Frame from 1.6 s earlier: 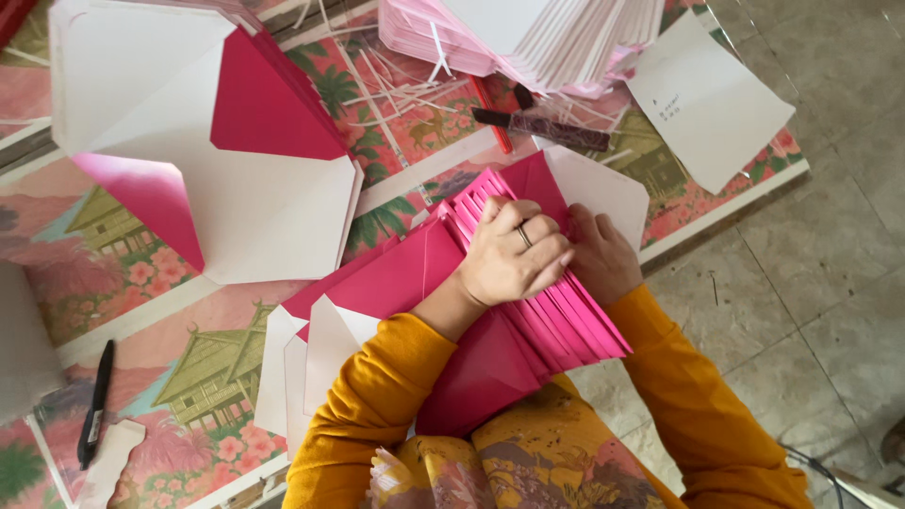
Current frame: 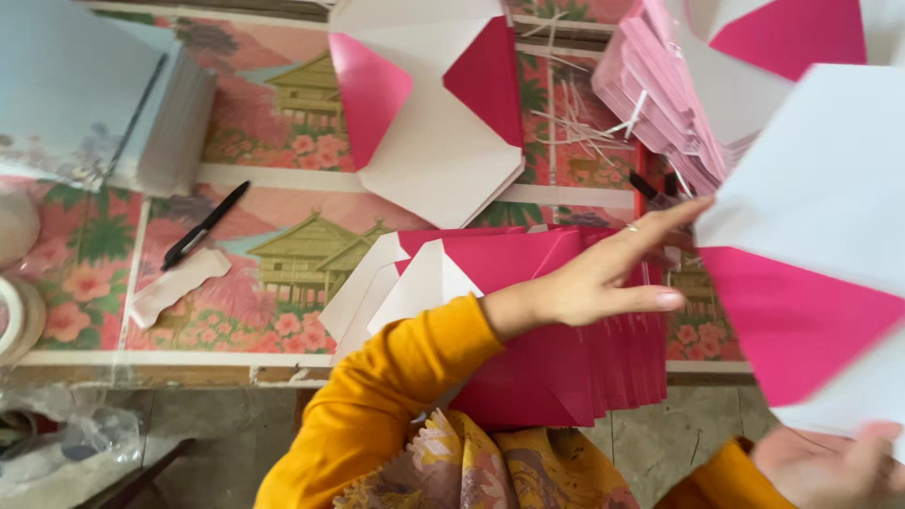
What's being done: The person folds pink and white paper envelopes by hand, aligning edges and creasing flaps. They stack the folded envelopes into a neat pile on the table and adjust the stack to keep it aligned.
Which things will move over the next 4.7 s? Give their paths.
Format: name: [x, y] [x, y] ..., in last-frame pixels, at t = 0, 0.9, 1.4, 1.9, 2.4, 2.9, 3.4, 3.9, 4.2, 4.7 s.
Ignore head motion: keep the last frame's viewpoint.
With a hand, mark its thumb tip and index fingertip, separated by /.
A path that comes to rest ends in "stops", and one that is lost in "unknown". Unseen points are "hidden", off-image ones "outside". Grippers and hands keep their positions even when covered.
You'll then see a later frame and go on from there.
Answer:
stack of folded pink envelopes: [523, 325] [523, 325] [523, 325] [523, 325] [526, 327] [536, 341] [555, 325] [577, 286] [616, 295] [599, 306]
unfolded pink and white envelope: [813, 269] [348, 118] [321, 116] stops
left hand: [678, 299]/[704, 200] [444, 225]/[448, 193] [772, 476]/[728, 482] outside/[644, 493] [472, 344]/[483, 291] [446, 289]/[451, 258] [436, 333]/[434, 227] [480, 334]/[473, 188] [521, 315]/[519, 241] [523, 352]/[536, 291]
right hand: [895, 423]/outside [661, 364]/[642, 341] unknown

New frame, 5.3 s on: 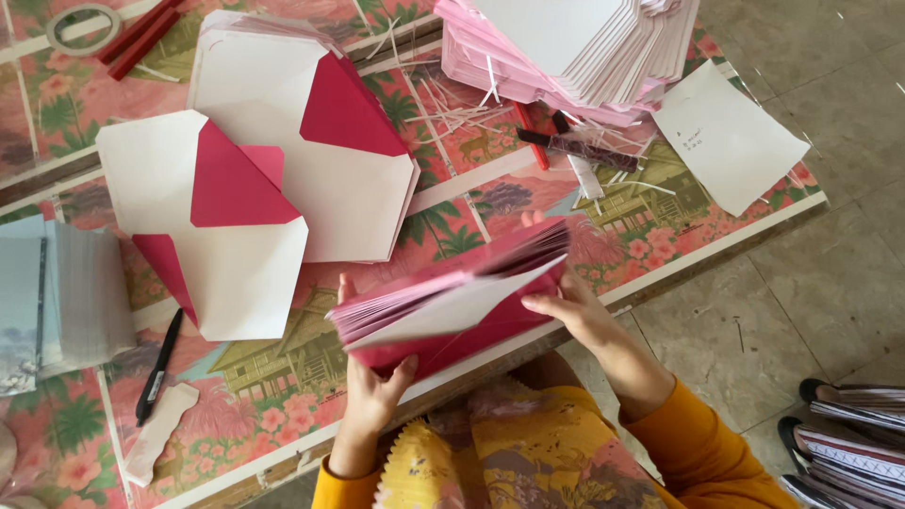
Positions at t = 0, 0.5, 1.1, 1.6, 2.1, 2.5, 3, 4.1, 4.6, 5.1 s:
stack of folded pink envelopes: [455, 301] [445, 269] [442, 271] [444, 281] [427, 297] [445, 299] [445, 299] [556, 286] [759, 209] hidden
unfolded pink and white envelope: [202, 229] [202, 229] [202, 229] [202, 229] [202, 229] [202, 229] [202, 229] [202, 229] [202, 229] [183, 238]
white paper note with handwriting: [730, 137] [730, 137] [730, 137] [734, 140] [537, 193] [328, 249] hidden hidden [35, 116] [35, 116]
left hand: [417, 357]/[370, 300] [427, 339]/[378, 302] [466, 314]/[438, 268] [356, 353]/[351, 325] [354, 371]/[345, 338] [279, 353]/[250, 317] [299, 326]/[304, 299] [465, 327]/[406, 244] [411, 329]/[408, 296] [161, 299]/[133, 295]
right hand: [525, 300]/[543, 215] [561, 254]/[627, 172] [467, 297]/[461, 252] [763, 173]/[818, 186] [679, 235]/[706, 199] [490, 294]/[481, 261] [549, 254]/[550, 228] [647, 273]/[678, 261] [769, 236]/[776, 234] unknown

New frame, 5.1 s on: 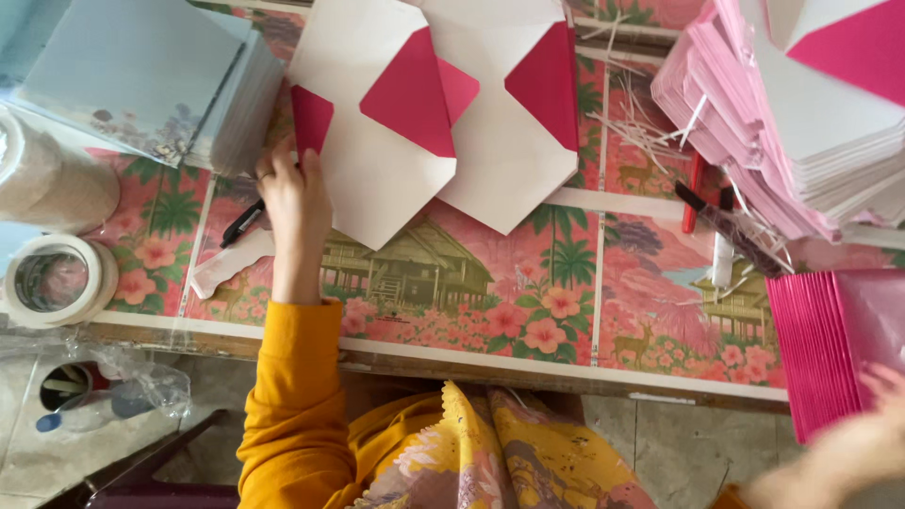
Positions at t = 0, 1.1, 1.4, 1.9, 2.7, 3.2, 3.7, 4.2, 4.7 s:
unfolded pink and white envelope: [368, 116] [469, 146] [460, 167] [468, 137] [381, 50] [487, 93] [489, 109] [491, 129] [490, 135]
stack of unfolded pink and white envelopes: [509, 99] [509, 99] [509, 99] [509, 99] [519, 73] [485, 68] [489, 74] stops
left hand: [312, 156]/[292, 139] [421, 47]/[405, 15] outside [402, 152]/[361, 133] [316, 136]/[303, 123] [415, 137]/[397, 118] [418, 146]/[403, 125] [417, 154]/[404, 133] [417, 156]/[402, 127]

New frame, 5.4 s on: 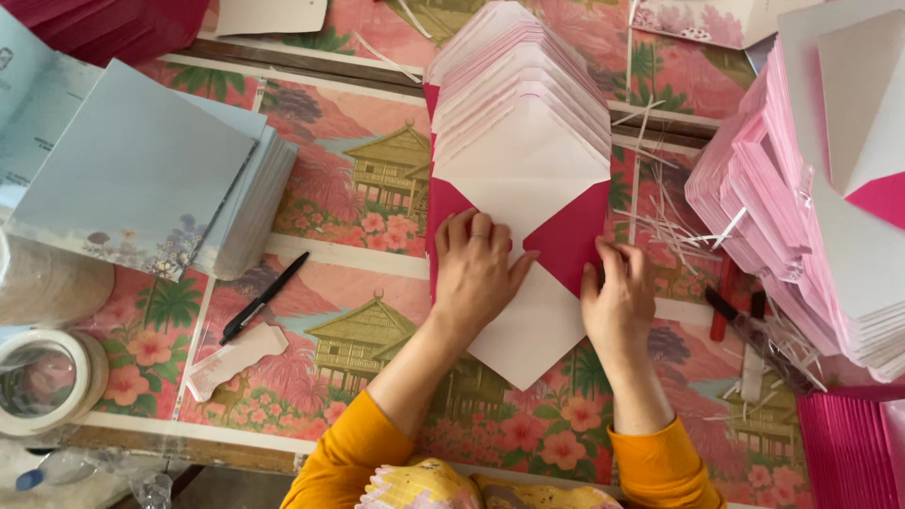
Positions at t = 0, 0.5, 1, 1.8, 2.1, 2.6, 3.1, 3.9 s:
unfolded pink and white envelope: [520, 243] [516, 253] [513, 250] [522, 253] [522, 253] [521, 267] [521, 287] [520, 289]
stack of unfolded pink and white envelopes: [520, 170] [515, 171] [514, 175] [517, 182] [517, 182] [514, 184] [518, 188] [519, 196]
red stick tool: [723, 300] [723, 300] [723, 300] [693, 306] [632, 208] [508, 132] [530, 62] [645, 226]
left hand: [525, 257]/[500, 236] [538, 261]/[537, 216] [544, 269]/[547, 224] [552, 258]/[538, 219] [553, 249]/[550, 194] [545, 256]/[545, 204] [549, 282]/[551, 229] [558, 292]/[554, 232]
right hand: [587, 267]/[598, 245] [547, 164]/[561, 133] [598, 220]/[613, 192] [680, 329]/[704, 314] [639, 240]/[646, 219] [508, 130]/[507, 122] [540, 88]/[537, 86] [644, 235]/[653, 223]

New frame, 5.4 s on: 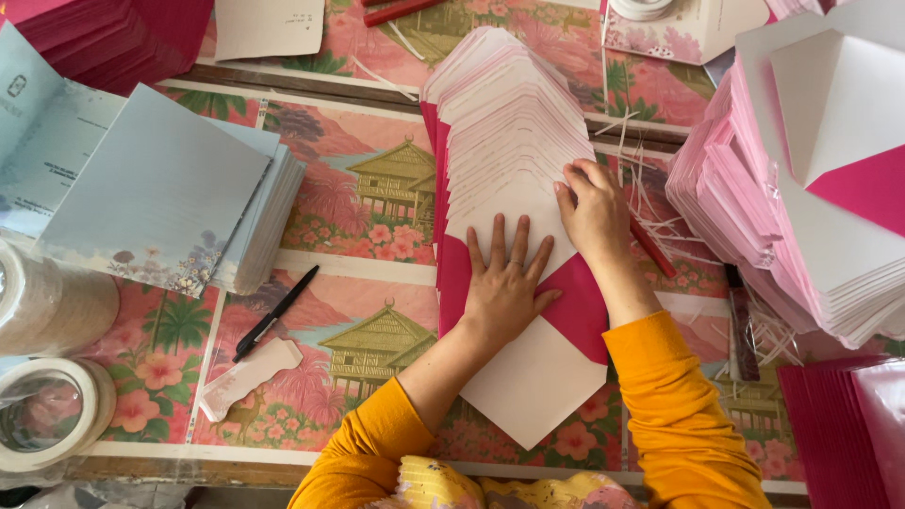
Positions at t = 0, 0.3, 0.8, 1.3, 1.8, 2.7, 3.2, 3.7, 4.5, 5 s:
unfolded pink and white envelope: [526, 300] [525, 301] [526, 310] [525, 315] [529, 326] [523, 350] [523, 362] [525, 370] [525, 382] [523, 385]
stack of unfolded pink and white envelopes: [513, 212] [512, 210] [513, 212] [513, 214] [514, 220] [514, 234] [514, 234] [515, 243] [515, 257] [517, 255]
left hand: [562, 293]/[551, 239] [554, 287]/[547, 240] [548, 276]/[544, 237] [548, 287]/[533, 230] [548, 289]/[534, 239] [537, 296]/[533, 253] [538, 296]/[535, 253] stops
right hand: [557, 184]/[564, 165] [553, 180]/[565, 158] [550, 180]/[564, 156] [549, 176]/[562, 151] [549, 169]/[560, 143] [546, 173]/[559, 151] [546, 170]/[559, 145] [543, 167]/[557, 143] [540, 170]/[553, 149] [558, 130]/[565, 129]

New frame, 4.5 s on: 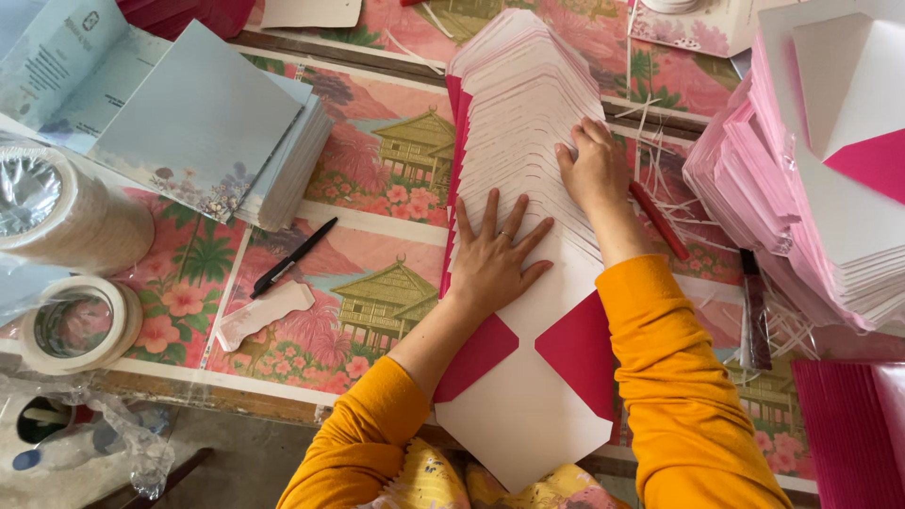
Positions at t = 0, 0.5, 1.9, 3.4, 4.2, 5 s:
unfolded pink and white envelope: [526, 344] [525, 346] [527, 344] [527, 375] [526, 388] [524, 404]
stack of unfolded pink and white envelopes: [526, 226] [529, 228] [529, 227] [532, 244] [529, 249] [530, 256]
left hand: [552, 262]/[551, 221] [548, 264]/[550, 221] [547, 261]/[547, 219] [545, 290]/[544, 250] [546, 307]/[541, 262] [555, 326]/[553, 271]
right hand: [558, 147]/[572, 127] [579, 112]/[586, 112] [792, 47]/[799, 25] [561, 145]/[576, 125] [563, 133]/[574, 120] [596, 101]/[625, 97]

